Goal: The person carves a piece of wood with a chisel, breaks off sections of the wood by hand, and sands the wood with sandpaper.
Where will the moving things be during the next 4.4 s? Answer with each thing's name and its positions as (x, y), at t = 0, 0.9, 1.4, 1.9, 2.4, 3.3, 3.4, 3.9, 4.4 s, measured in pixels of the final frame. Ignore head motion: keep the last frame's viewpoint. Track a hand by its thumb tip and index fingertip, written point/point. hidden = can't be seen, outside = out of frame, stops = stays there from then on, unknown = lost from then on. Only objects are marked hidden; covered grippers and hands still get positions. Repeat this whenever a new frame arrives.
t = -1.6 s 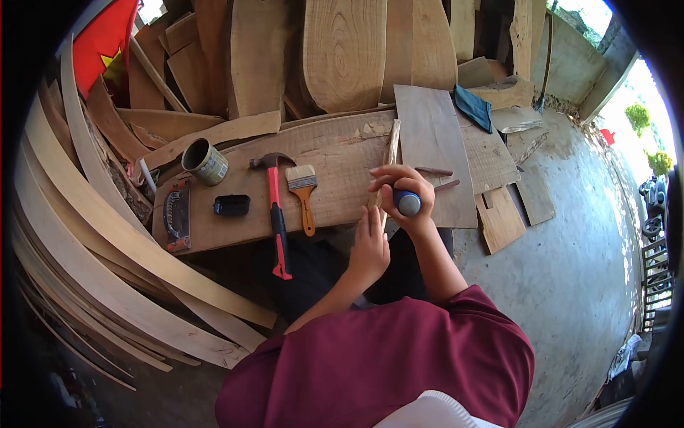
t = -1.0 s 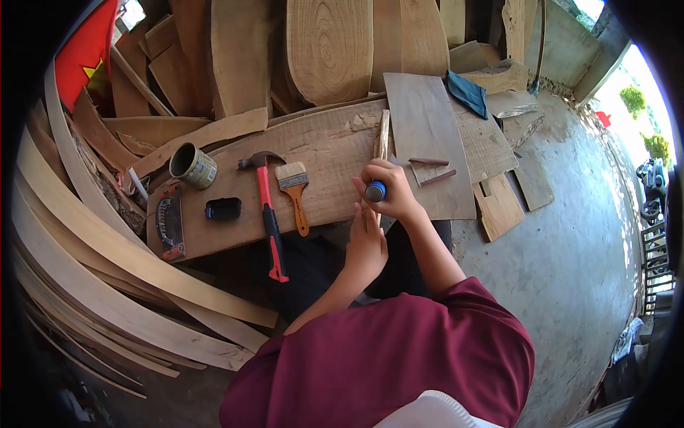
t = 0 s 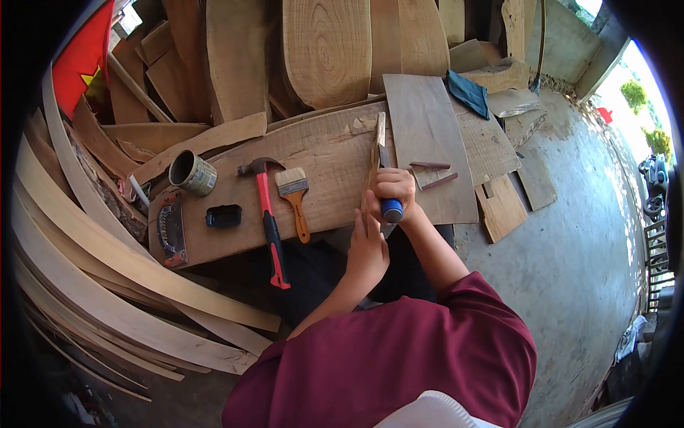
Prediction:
blue-handled chisel: (388, 184) (372, 179) (380, 177) (381, 181) (379, 207) (346, 216) (349, 215) (340, 207) (322, 188)
rough, weathered piece of wood: (375, 160) (372, 157) (373, 153) (371, 154) (371, 168) (370, 185) (370, 186) (357, 159) (347, 135)
left hand: (379, 236)/(372, 210) (380, 230)/(371, 210) (376, 228)/(366, 206) (378, 229)/(366, 204) (372, 234)/(361, 196) (344, 237)/(328, 231) (345, 237)/(331, 228) (345, 226)/(338, 210) (325, 202)/(316, 186)
right hand: (368, 193)/(385, 199) (352, 193)/(368, 199) (359, 187)/(374, 190) (360, 192)/(376, 195) (362, 220)/(374, 210) (360, 242)/(385, 194) (353, 252)/(385, 200) (349, 216)/(376, 172) (334, 184)/(361, 146)

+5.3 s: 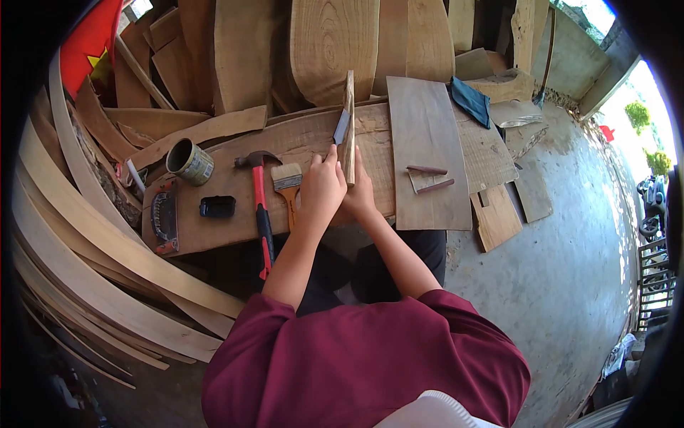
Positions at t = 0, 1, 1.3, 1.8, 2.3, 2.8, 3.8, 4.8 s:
blue-handled chisel: (335, 146) (333, 157) (334, 155) (336, 162) (338, 158) (341, 156) (345, 147) (349, 134)
left hand: (337, 163)/(331, 147) (334, 179)/(332, 160) (336, 176)/(331, 157) (339, 175)/(331, 168) (340, 169)/(333, 155) (343, 165)/(336, 154) (348, 161)/(341, 149) (355, 148)/(347, 138)

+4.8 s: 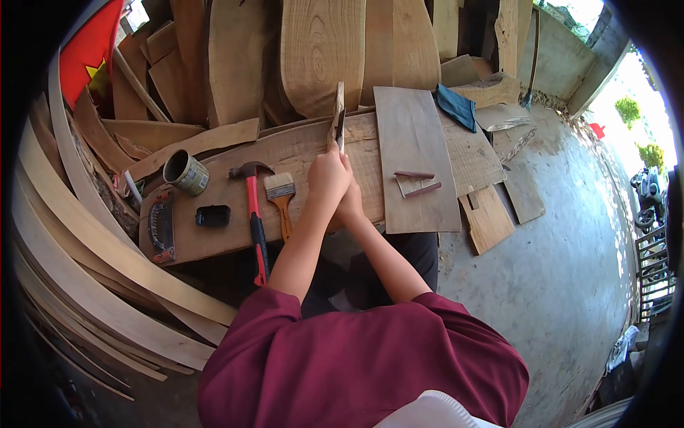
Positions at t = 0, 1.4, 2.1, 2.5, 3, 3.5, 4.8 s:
blue-handled chisel: (337, 142) (336, 138) (325, 147) (328, 145) (328, 153) (330, 150) (324, 144)
left hand: (343, 155)/(335, 147) (337, 147)/(329, 137) (323, 165)/(320, 151) (324, 164)/(321, 152) (327, 176)/(325, 155) (329, 176)/(326, 152) (326, 151)/(323, 143)

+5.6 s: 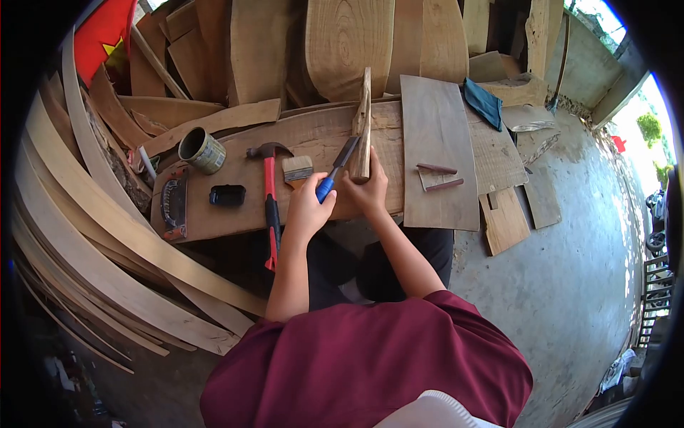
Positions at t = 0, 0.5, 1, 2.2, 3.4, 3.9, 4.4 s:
blue-handled chisel: (335, 171) (344, 172) (343, 158) (341, 163) (337, 170) (326, 205) (328, 238)
rough, weathered piece of wood: (362, 126) (363, 127) (363, 127) (366, 126) (367, 126) (376, 132) (372, 136)
left hand: (334, 190)/(325, 172) (342, 186)/(337, 170) (342, 169)/(338, 159) (337, 171)/(338, 161) (337, 177)/(335, 168) (327, 215)/(320, 201) (334, 254)/(314, 234)
right hand: (345, 173)/(371, 145) (342, 178)/(374, 146) (342, 176)/(376, 144) (343, 175)/(378, 143) (349, 175)/(376, 146) (370, 163)/(394, 159) (355, 175)/(386, 168)

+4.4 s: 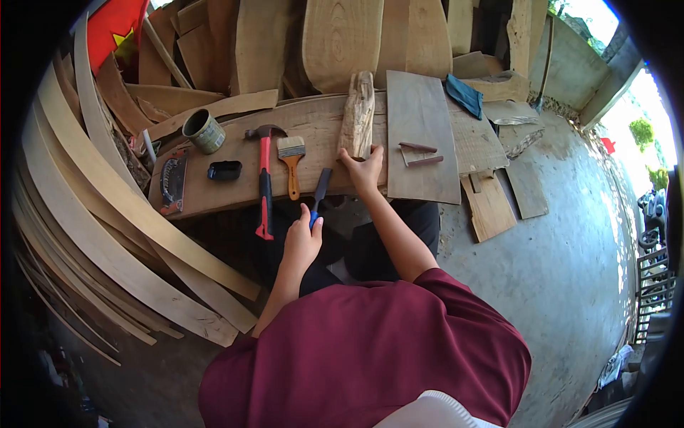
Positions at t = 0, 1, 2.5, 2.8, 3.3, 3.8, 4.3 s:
blue-handled chisel: (316, 205) (312, 212) (309, 186) (310, 181) (336, 149) (317, 162) (322, 151)
left hand: (321, 220)/(303, 202) (312, 235)/(301, 219) (307, 202)/(297, 191) (308, 197)/(300, 186) (335, 161)/(332, 151) (313, 176)/(310, 167) (319, 161)/(317, 153)
right hand: (342, 150)/(371, 146) (341, 168)/(361, 146) (335, 173)/(361, 146) (335, 170)/(361, 146) stops

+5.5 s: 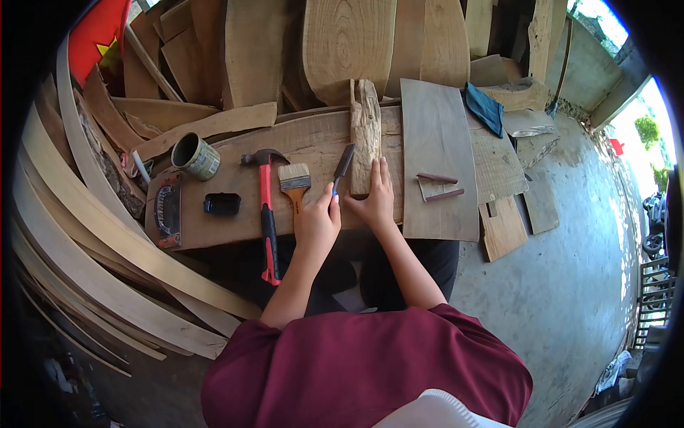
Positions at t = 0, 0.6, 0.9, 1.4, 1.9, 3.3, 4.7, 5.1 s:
blue-handled chisel: (337, 182) (343, 172) (340, 184) (338, 170) (343, 173) (334, 161) stops
left hand: (336, 196)/(331, 184) (347, 189)/(340, 174) (343, 199)/(337, 184) (338, 186)/(333, 171) (341, 187)/(338, 173) (332, 174)/(327, 175) (332, 174)/(330, 183) (330, 169)/(330, 178)

